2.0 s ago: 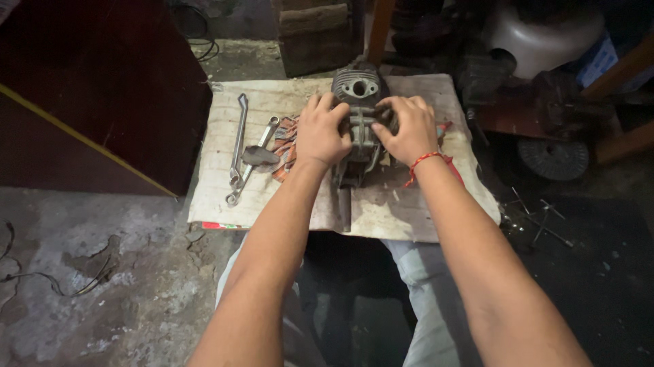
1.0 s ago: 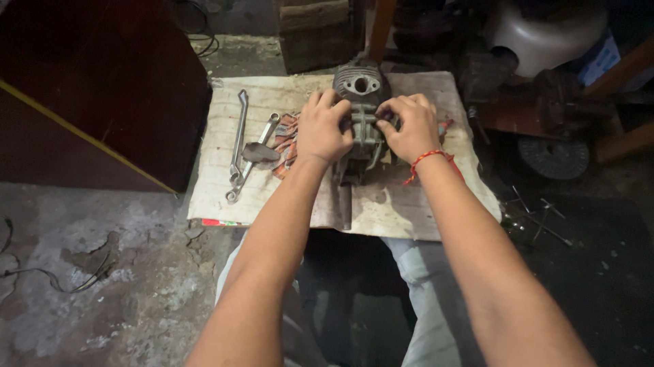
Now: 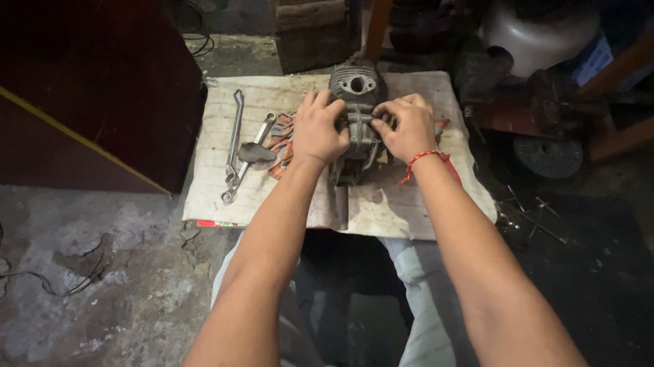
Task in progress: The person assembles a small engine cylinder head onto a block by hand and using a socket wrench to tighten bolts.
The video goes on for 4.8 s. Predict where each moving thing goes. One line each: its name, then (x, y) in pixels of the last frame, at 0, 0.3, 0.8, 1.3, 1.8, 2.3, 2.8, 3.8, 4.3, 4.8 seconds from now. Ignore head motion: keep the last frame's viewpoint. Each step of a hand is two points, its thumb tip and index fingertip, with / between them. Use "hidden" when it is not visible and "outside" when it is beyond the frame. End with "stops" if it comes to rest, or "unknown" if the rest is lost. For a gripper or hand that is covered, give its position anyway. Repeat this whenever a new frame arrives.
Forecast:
silver offset ring wrench: hidden hidden hidden hidden (441, 173) (434, 168) (428, 165) (400, 132) (395, 146) (386, 146)
right hand: (373, 124)/(376, 115) (374, 126)/(377, 116) (373, 125)/(376, 116) (372, 124)/(374, 117) (375, 123)/(375, 114) (422, 145)/(430, 124) (415, 168)/(417, 150) (405, 144)/(405, 144) (393, 166)/(375, 148) (402, 151)/(382, 143)

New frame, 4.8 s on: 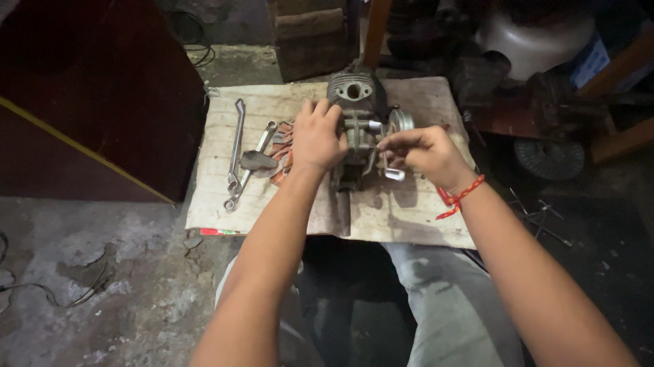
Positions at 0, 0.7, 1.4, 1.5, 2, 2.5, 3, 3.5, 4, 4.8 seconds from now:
silver offset ring wrench: (385, 151) (405, 131) (437, 78) (409, 96) (399, 160) (399, 162) (394, 164) (408, 131) (404, 81) (388, 64)
right hand: (402, 156)/(382, 147) (396, 139)/(398, 130) (429, 85)/(419, 76) (421, 102)/(412, 91) (401, 167)/(401, 160) (399, 181)/(400, 160) (395, 187)/(396, 161) (417, 143)/(420, 122) (389, 78)/(390, 75) (381, 65)/(390, 59)

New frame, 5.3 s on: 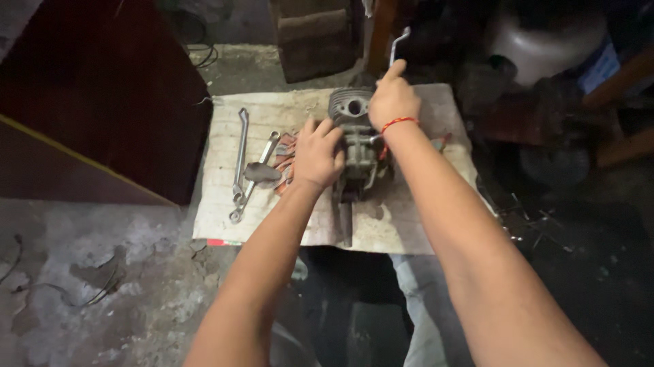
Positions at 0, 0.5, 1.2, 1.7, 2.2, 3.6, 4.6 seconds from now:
silver offset ring wrench: (389, 82) (381, 110) (430, 122) (433, 132) (410, 164) (414, 139) (413, 124)
left hand: (337, 151)/(339, 136) (338, 150)/(337, 136) (342, 152)/(341, 137) (343, 151)/(340, 138) (345, 153)/(341, 139) (351, 158)/(355, 137) (349, 160)/(353, 139)
right hand: (378, 84)/(395, 75) (386, 74)/(385, 77) (450, 96)/(455, 83) (454, 103)/(452, 96) (412, 150)/(407, 144) (411, 126)/(405, 118) (411, 102)/(405, 99)

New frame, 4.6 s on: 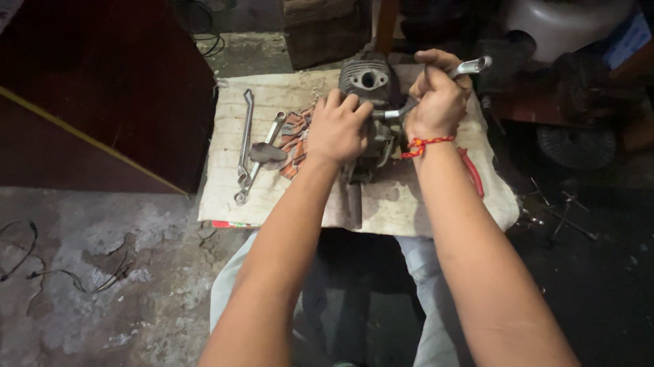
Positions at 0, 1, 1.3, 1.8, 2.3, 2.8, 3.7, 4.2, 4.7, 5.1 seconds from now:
left hand: (362, 134)/(366, 111) (374, 129)/(390, 106) (376, 127)/(385, 111) (383, 126)/(385, 114) (387, 129)/(382, 116) (385, 131)/(381, 117) (415, 158)/(428, 153) (411, 163)/(422, 150) (381, 121)/(342, 78) (376, 152)/(346, 103)
right hand: (428, 67)/(422, 63) (421, 61)/(412, 60) (438, 55)/(438, 39) (491, 9)/(465, 53) (485, 11)/(457, 51) (482, 9)/(455, 51) (469, 1)/(444, 38) (466, 1)/(444, 41) (462, 1)/(441, 39) (461, 2)/(443, 42)

